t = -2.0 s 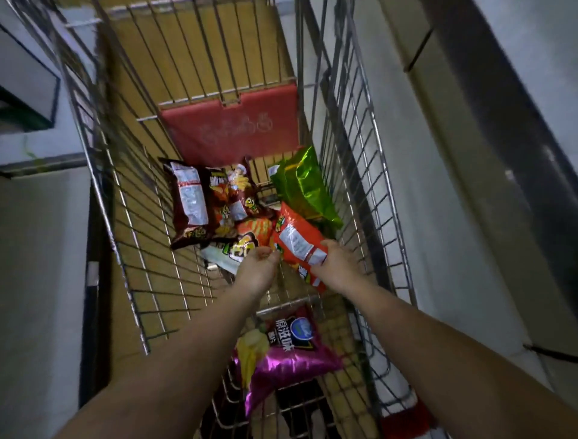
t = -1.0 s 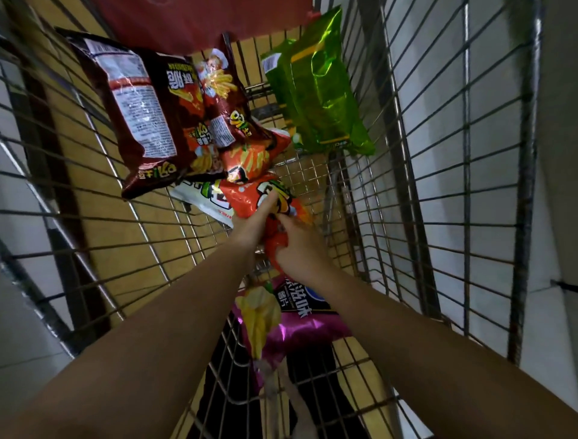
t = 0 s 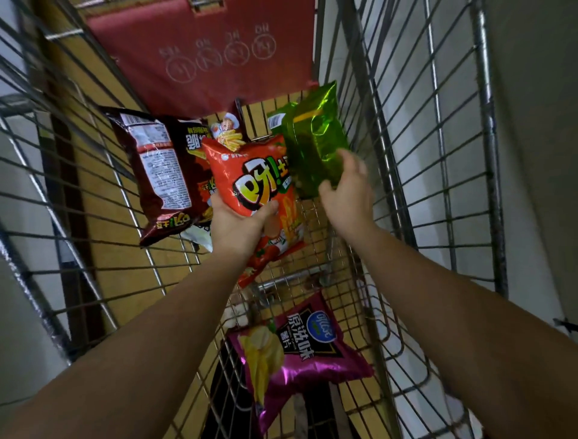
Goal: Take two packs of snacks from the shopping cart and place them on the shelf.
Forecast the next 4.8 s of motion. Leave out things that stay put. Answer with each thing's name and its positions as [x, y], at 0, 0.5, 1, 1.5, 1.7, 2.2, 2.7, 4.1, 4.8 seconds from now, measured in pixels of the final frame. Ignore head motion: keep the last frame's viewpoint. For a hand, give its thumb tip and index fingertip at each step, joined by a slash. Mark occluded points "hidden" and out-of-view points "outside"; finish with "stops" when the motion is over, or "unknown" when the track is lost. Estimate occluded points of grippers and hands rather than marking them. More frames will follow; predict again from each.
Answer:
red tomato potato-stick bag: [259, 201] [248, 202] [227, 229] [234, 245] [237, 233] [238, 218] [247, 251] [177, 125] hidden
green cucumber chip bag: [312, 139] [292, 157] [308, 204] [312, 228] [313, 221] [298, 251] [298, 284] [319, 173] hidden
left hand: [275, 201]/[234, 185] [268, 206]/[216, 192] [249, 244]/[190, 224] [256, 259]/[201, 237] [261, 250]/[205, 227] [260, 245]/[208, 199] [262, 274]/[220, 233] [217, 152]/[106, 54] unknown
right hand: [323, 177]/[339, 142] [284, 196]/[318, 153] [310, 238]/[350, 188] [281, 290]/[288, 264] [299, 258]/[316, 229] [316, 273]/[310, 225] [316, 266]/[320, 235] [287, 192]/[370, 163] unknown

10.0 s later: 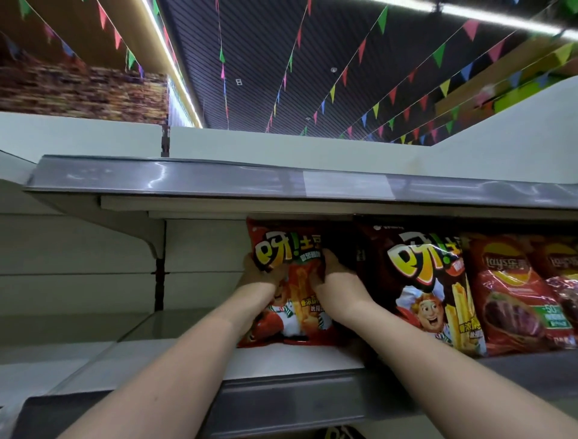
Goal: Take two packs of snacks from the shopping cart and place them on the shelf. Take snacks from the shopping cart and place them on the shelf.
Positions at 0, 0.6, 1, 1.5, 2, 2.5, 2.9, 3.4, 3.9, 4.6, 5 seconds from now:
left hand: [287, 260]/[264, 250] [269, 259]/[252, 256] [142, 371]/[135, 354] unknown
right hand: [310, 268]/[319, 243] [301, 278]/[299, 256] [201, 397]/[187, 351] unknown

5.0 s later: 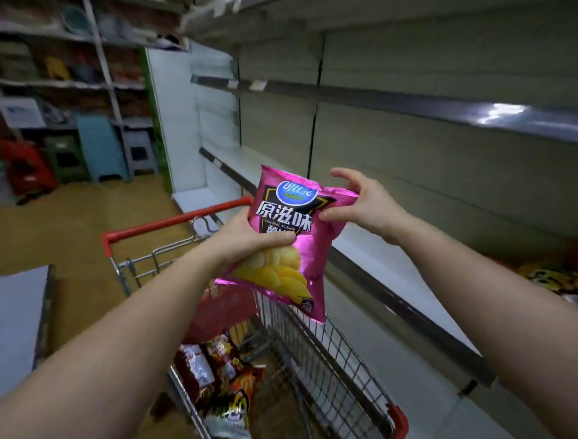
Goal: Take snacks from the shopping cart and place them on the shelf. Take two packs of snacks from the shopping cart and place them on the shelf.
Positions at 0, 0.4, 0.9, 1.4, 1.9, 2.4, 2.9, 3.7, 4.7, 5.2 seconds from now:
pink chip bag: [284, 240] [318, 168] outside hidden hidden hidden hidden hidden hidden hidden
left hand: [296, 243]/[285, 221] [338, 159]/[301, 142] outside/[549, 80] unknown
right hand: [320, 218]/[327, 172] [326, 157]/[331, 145] outside unknown

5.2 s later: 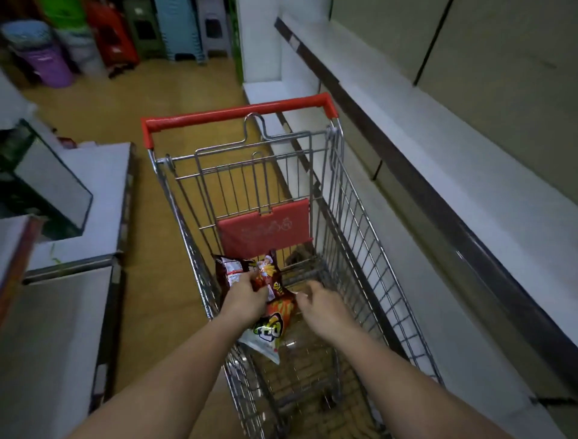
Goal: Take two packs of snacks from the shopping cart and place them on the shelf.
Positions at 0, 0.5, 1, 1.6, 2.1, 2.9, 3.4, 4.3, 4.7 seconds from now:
dark brown potato-stick bag: [232, 273] [232, 273] [251, 283] [287, 286] [296, 288] [284, 271] [286, 300] [268, 316] [253, 305]
left hand: [266, 281]/[256, 268] [254, 278]/[232, 271] [240, 266]/[223, 271] [273, 269]/[280, 271] [286, 276]/[271, 276] [284, 267]/[291, 286] [297, 282]/[281, 257] [278, 304]/[250, 306] [267, 301]/[228, 296]
right hand: [296, 288]/[306, 280] [274, 287]/[277, 283] [275, 277]/[279, 272] [277, 291]/[293, 278] [301, 288]/[295, 290] [303, 283]/[307, 288] [312, 286]/[306, 280] [288, 271]/[295, 269] [268, 278]/[284, 273]

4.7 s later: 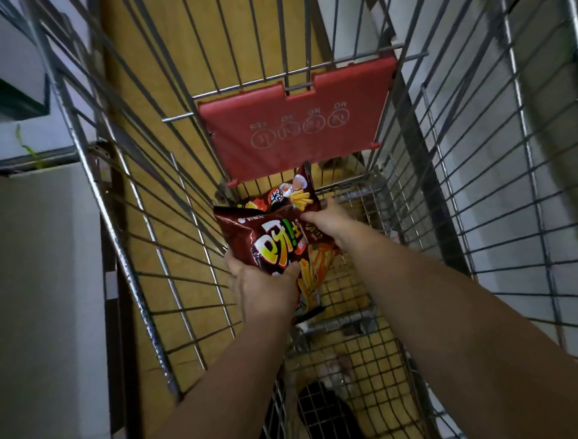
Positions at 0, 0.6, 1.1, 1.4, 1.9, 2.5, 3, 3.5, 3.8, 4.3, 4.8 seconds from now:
dark brown potato-stick bag: [271, 258] [286, 230] [324, 303] [305, 295] [295, 281] [295, 278] [296, 275] [294, 189] hidden hidden hidden
dark brown potato-stick bag: [294, 201] [376, 221] outside [408, 407] [369, 333] [366, 344] [404, 406] hidden hidden hidden hidden
left hand: [294, 261]/[230, 245] [315, 253]/[241, 211] [349, 332]/[295, 270] [326, 321]/[275, 268] [317, 300]/[262, 257] [315, 297]/[267, 252] [321, 296]/[266, 247] [345, 225]/[232, 130] unknown
right hand: [296, 211]/[319, 200] [338, 203]/[344, 202] [416, 321]/[421, 317] [383, 283]/[377, 287] [369, 304]/[381, 298] [349, 302]/[349, 302] [354, 309]/[366, 298] [417, 241]/[471, 213] unknown

